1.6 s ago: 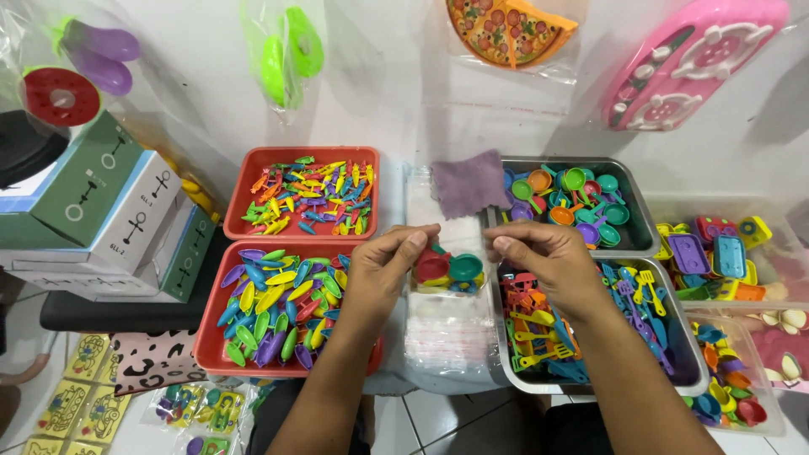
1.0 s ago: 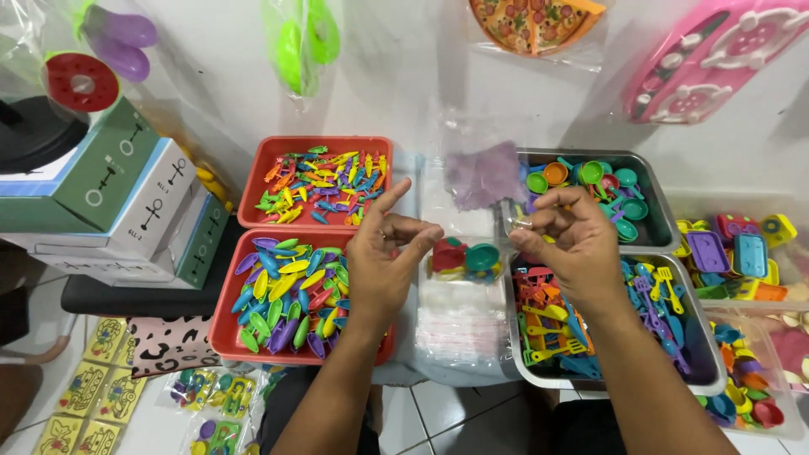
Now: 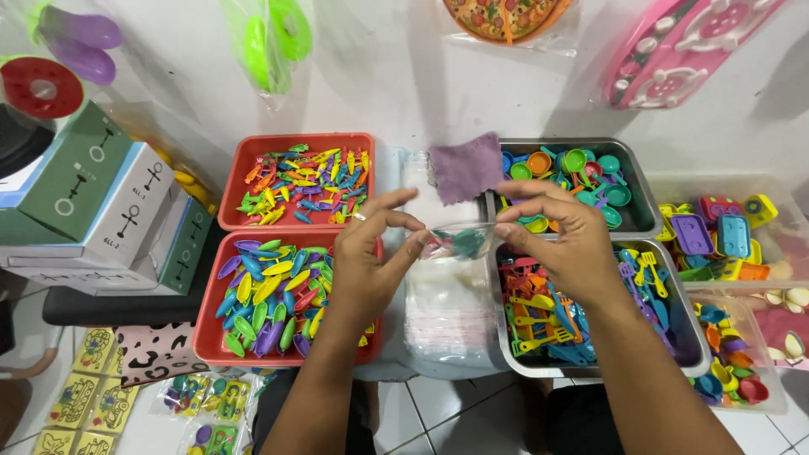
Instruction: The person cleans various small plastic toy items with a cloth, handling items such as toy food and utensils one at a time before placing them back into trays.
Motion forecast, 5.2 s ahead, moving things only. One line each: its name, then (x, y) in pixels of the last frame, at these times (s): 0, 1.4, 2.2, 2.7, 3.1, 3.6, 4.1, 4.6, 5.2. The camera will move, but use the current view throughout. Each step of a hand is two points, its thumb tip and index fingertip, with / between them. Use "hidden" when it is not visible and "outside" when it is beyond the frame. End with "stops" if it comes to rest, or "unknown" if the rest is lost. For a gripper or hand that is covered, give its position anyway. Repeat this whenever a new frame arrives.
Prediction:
clear bag of toy kitchenware: (458, 243) (464, 223) (466, 224) (466, 232) (456, 249) (445, 270) (432, 310) (471, 235) (455, 289)
left hand: (429, 232)/(426, 228) (465, 253)/(454, 235) (451, 256)/(456, 244) (451, 271)/(448, 248) (421, 228)/(429, 226) (393, 222)/(399, 200) (416, 250)/(422, 246) (457, 258)/(419, 207) (484, 341)/(452, 312)
right hand: (494, 230)/(495, 218) (478, 267)/(477, 238) (477, 249)/(471, 225) (473, 253)/(472, 237) (463, 267)/(461, 253) (454, 287)/(457, 278) (455, 319)/(440, 301) (481, 256)/(480, 229) (473, 315)/(471, 287)

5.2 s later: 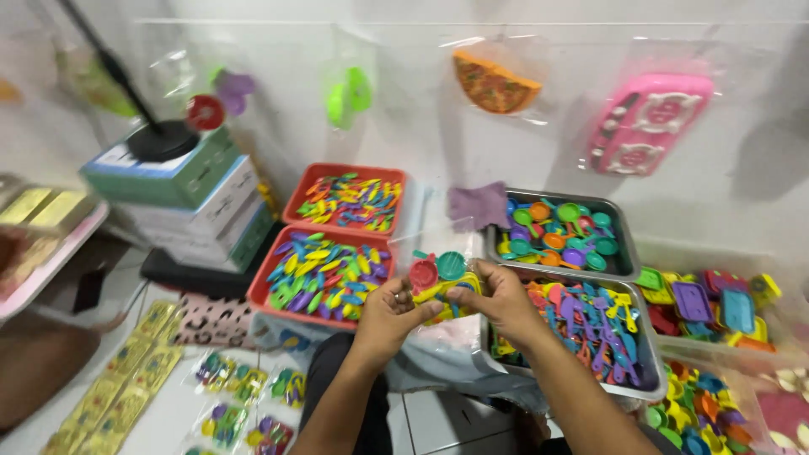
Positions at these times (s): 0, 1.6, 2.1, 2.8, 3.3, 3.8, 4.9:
clear bag of toy kitchenware: (440, 276) (246, 352) (256, 380) (278, 352) hidden hidden hidden
purple rectangular toy piece: (691, 302) (691, 302) (691, 302) (691, 302) (691, 302) (676, 309) (687, 339)
left hand: (451, 307)/(433, 287) (245, 351)/(237, 359) (255, 385)/(235, 399) (323, 389)/(312, 368) (468, 324)/(469, 298) (425, 324)/(424, 301) (419, 306)/(416, 284)

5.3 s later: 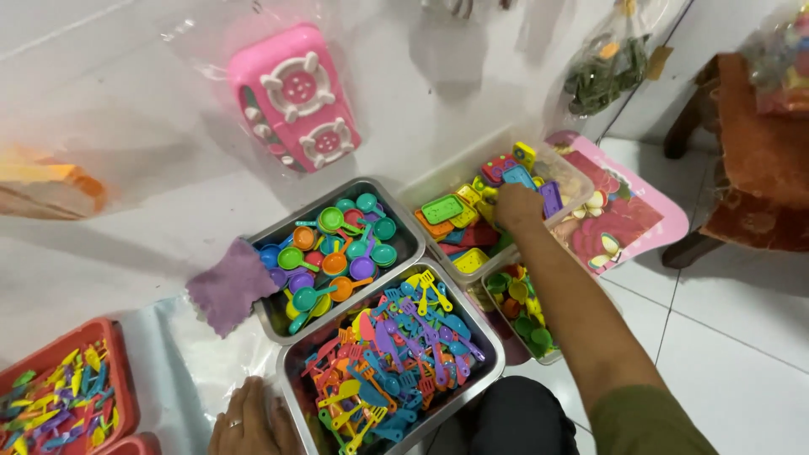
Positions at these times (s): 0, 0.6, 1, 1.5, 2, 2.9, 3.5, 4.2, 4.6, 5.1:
yellow toy stove with blue burners: hidden (256, 358) outside (103, 445) (155, 402) (132, 434) (134, 451) (137, 443) (133, 441) (179, 437)
purple cleaning cloth: (231, 287) (231, 287) (224, 295) (245, 251) (189, 419) (196, 453) (215, 421) (241, 411) (227, 438) (237, 390)
left hand: (276, 410)/(257, 383) (233, 389)/(249, 346) outside/(19, 435) (64, 451)/(92, 403) (116, 433)/(157, 361) outside/(138, 389) outside/(148, 397) outside/(153, 389) outside/(148, 386) outside/(212, 392)
right hand: (495, 200)/(506, 201) (287, 361)/(271, 340) (252, 326)/(225, 299) (251, 257)/(250, 242) outside outside outside/(187, 426) (241, 436)/(215, 411) outside/(207, 447) (245, 420)/(202, 399)

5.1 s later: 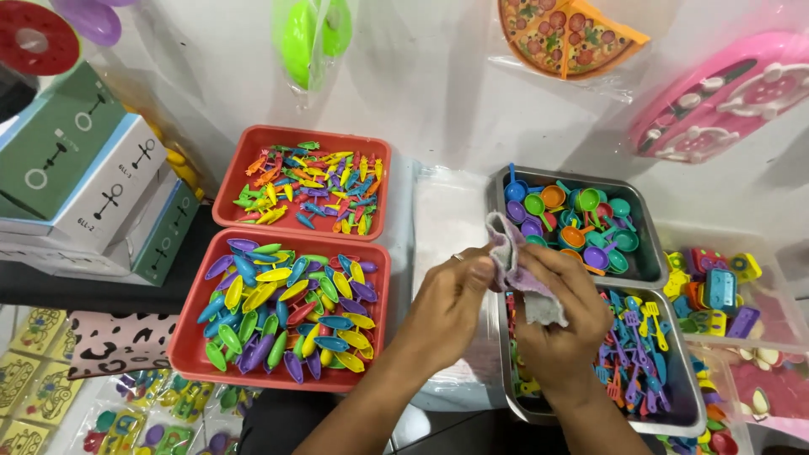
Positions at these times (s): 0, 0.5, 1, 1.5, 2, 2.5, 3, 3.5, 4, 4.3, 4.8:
yellow toy stove with blue burners: (477, 268) (475, 287) (438, 242) (453, 233) (444, 241) (453, 244) (458, 246) (461, 252) (464, 247) (436, 250) (455, 245)
purple cleaning cloth: (518, 268) (508, 261) (458, 290) (464, 295) (451, 305) (476, 284) (469, 301) (484, 286) (469, 308) (457, 324) (481, 292)
left hand: (489, 262)/(505, 254) (467, 250)/(496, 263) (405, 219)/(441, 195) (407, 250)/(472, 214) (404, 230)/(461, 206) (422, 227)/(479, 214) (421, 226)/(476, 217) (435, 231)/(492, 219) (433, 234)/(483, 217) (396, 234)/(448, 195) (429, 240)/(483, 211)
right hand: (518, 295)/(518, 254) (511, 297)/(508, 245) (461, 314)/(454, 287) (468, 320)/(462, 285) (460, 319)/(451, 289) (473, 305)/(471, 283) (470, 322)/(459, 299) (486, 309)/(476, 288) (467, 336)/(460, 308) (464, 349)/(455, 321) (489, 319)/(478, 292)

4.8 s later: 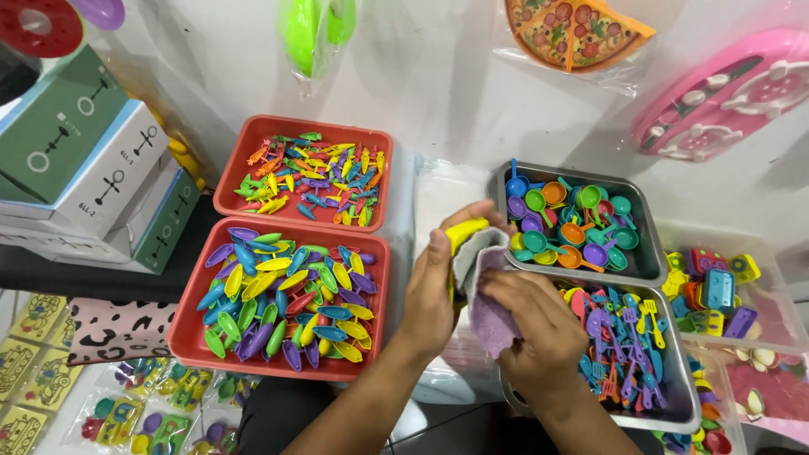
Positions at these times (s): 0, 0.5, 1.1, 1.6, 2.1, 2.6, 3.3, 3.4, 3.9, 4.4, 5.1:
yellow toy stove with blue burners: (461, 239) (450, 239) (489, 263) (494, 267) (478, 254) (479, 275) (471, 268) (470, 268) (472, 263) (477, 256) (468, 253)
purple cleaning cloth: (485, 287) (465, 318) (524, 264) (523, 270) (506, 275) (537, 274) (563, 259) (557, 268) (506, 283) (496, 291) (468, 309)
left hand: (435, 233)/(490, 205) (425, 230)/(466, 200) (467, 254)/(515, 226) (488, 252)/(521, 233) (459, 241)/(500, 224) (480, 243)/(502, 219) (485, 242)/(495, 218) (487, 243)/(495, 218) (472, 234)/(499, 218) (448, 227)/(504, 226) (415, 223)/(492, 217)
right hand: (492, 315)/(482, 287) (455, 336)/(462, 314) (510, 285)/(516, 264) (516, 283)/(517, 258) (494, 303)/(495, 267) (548, 281)/(551, 256) (559, 250)/(575, 234) (544, 258)/(568, 244) (496, 277)/(491, 274) (487, 294)/(491, 277) (455, 318)/(454, 293)

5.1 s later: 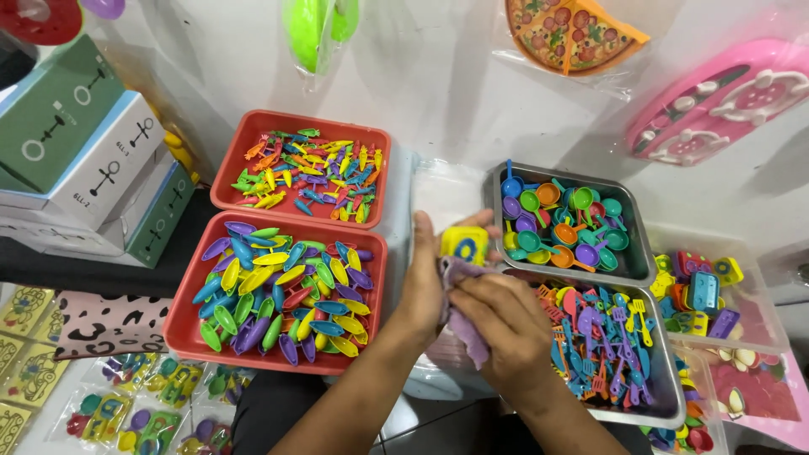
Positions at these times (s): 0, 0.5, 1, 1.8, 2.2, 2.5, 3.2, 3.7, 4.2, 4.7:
yellow toy stove with blue burners: (464, 249) (448, 243) (438, 244) (496, 282) (479, 278) (436, 242) (506, 284) (483, 249) (488, 245) (491, 240)
purple cleaning cloth: (464, 303) (454, 315) (477, 322) (527, 274) (513, 273) (456, 296) (551, 264) (582, 267) (517, 269) (496, 292)
left hand: (413, 218)/(488, 214) (411, 209)/(463, 193) (382, 199)/(440, 178) (492, 251)/(517, 248) (468, 239)/(489, 292) (404, 210)/(448, 204) (494, 252)/(507, 271) (464, 231)/(492, 226) (468, 236)/(488, 223) (468, 238)/(490, 223)
right hand: (451, 313)/(450, 288) (441, 325)/(441, 301) (462, 324)/(470, 300) (519, 280)/(515, 250) (512, 275)/(500, 254) (450, 319)/(447, 287) (544, 259)/(539, 249) (571, 245)/(582, 248) (511, 265)/(500, 248) (499, 281)/(485, 265)

